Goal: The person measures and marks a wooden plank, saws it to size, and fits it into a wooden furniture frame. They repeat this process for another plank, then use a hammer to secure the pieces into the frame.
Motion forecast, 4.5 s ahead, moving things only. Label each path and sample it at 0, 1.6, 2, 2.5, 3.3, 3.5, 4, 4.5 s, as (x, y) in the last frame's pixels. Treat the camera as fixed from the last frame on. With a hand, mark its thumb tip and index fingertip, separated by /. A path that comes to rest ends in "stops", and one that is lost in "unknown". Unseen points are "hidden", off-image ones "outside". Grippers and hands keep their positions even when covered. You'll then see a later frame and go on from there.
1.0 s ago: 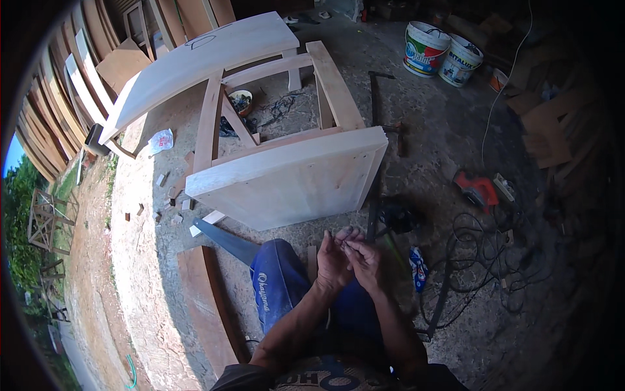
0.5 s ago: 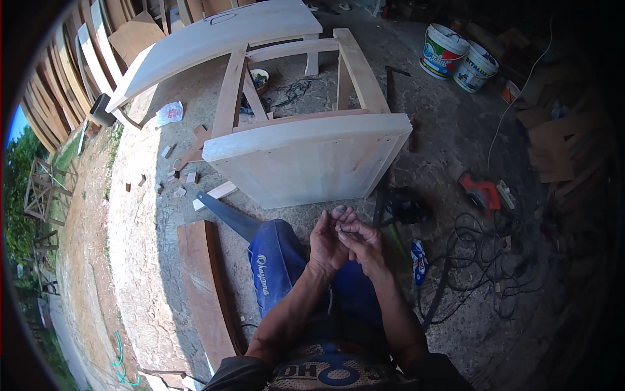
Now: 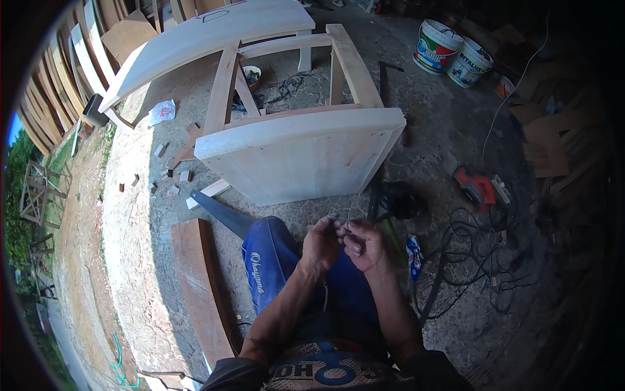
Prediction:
hammer with green handle: (393, 238) (386, 231) (383, 234) (437, 184) (413, 95) (421, 83) (412, 104) (434, 72)
small metal nail: (341, 225) (379, 110) (372, 115) (379, 113) stops
left hand: (323, 217)/(335, 218) (373, 109)/(374, 109) (371, 112)/(372, 111) (374, 114)/(373, 112) (377, 117)/(377, 116) stops
right hand: (351, 224)/(349, 225) (387, 240)/(396, 230) (381, 246)/(390, 235) (435, 199)/(431, 186) (438, 139)/(430, 98) (443, 131)/(438, 89) (438, 141)/(429, 105) (448, 125)/(452, 81)

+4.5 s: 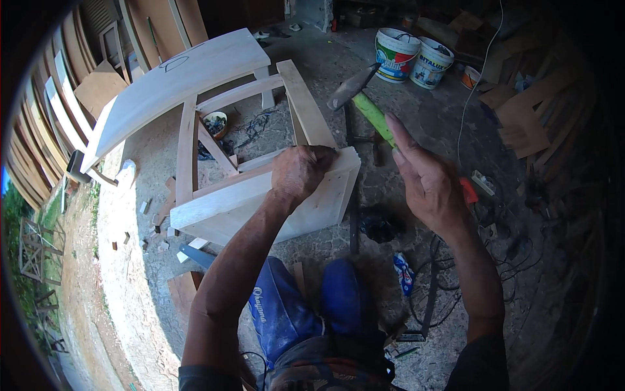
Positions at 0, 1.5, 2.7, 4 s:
hammer with green handle: (370, 111) (323, 123) (334, 121) (353, 147)
left hand: (333, 158)/(332, 157) (309, 181)/(310, 161) (320, 181)/(308, 163) (316, 183)/(315, 157)
right hand: (396, 161)/(391, 116) (355, 179)/(346, 154) (363, 172)/(350, 145) (394, 170)/(380, 132)

